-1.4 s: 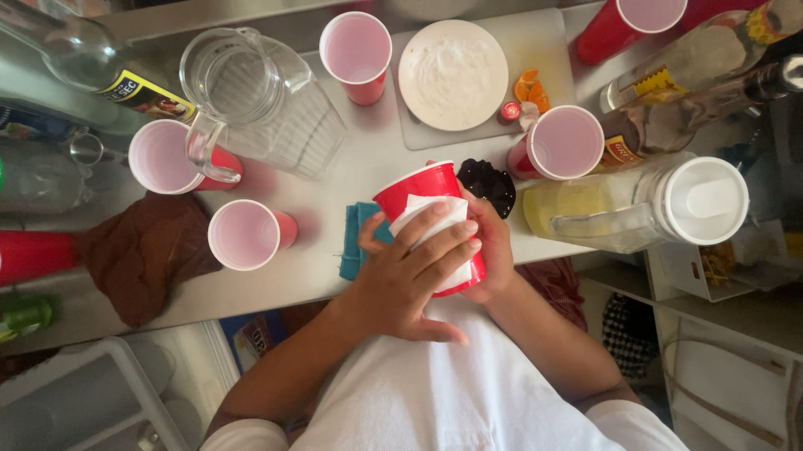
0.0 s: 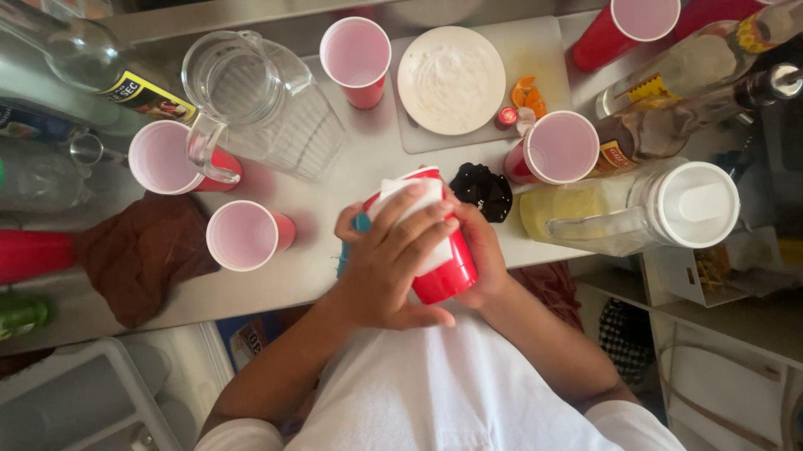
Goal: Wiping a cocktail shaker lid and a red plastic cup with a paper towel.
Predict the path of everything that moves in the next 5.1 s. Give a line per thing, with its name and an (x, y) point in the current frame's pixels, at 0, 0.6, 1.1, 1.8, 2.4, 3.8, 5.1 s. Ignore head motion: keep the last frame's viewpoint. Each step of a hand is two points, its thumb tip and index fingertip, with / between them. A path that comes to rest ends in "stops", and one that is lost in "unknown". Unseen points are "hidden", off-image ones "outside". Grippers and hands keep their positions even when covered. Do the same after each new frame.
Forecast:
white paper towel: (415, 224) (423, 229) (432, 246) (423, 237) (424, 231) (447, 260) (432, 249)
left hand: (458, 318)/(447, 221) (475, 310)/(456, 222) (461, 288)/(469, 250) (462, 309)/(453, 239) (456, 317)/(447, 239) (453, 286)/(478, 272) (444, 290)/(468, 261)
right hand: (451, 201)/(418, 186) (459, 200)/(430, 165) (463, 197)/(431, 184) (462, 194)/(423, 199) (464, 191)/(417, 197) (472, 193)/(432, 174) (470, 203)/(425, 181)

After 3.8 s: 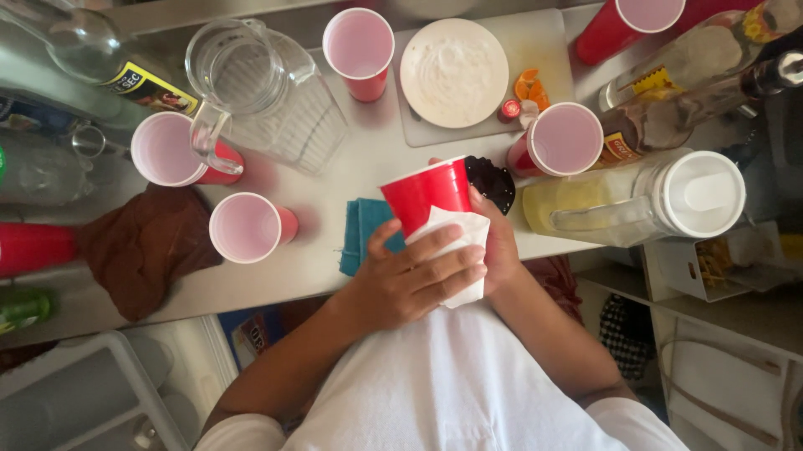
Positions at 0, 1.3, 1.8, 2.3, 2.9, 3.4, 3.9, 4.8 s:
red plastic cup: (437, 223) (428, 223) (431, 238) (430, 232) (435, 236) (433, 226) (430, 228) (430, 232)
white paper towel: (449, 254) (434, 243) (421, 228) (431, 242) (417, 225) (439, 246) (415, 216) (418, 224)
left hand: (455, 281)/(480, 266) (446, 284)/(470, 254) (461, 295)/(450, 226) (459, 295)/(466, 246) (462, 314)/(437, 219) (459, 288)/(467, 247) (462, 297)/(437, 204) (457, 292)/(439, 215)
right hand: (474, 186)/(434, 168) (472, 197)/(427, 175) (473, 213)/(445, 160) (471, 213)/(444, 159) (468, 217)/(451, 154) (471, 189)/(423, 197) (467, 193)/(427, 180) (463, 193)/(437, 164)

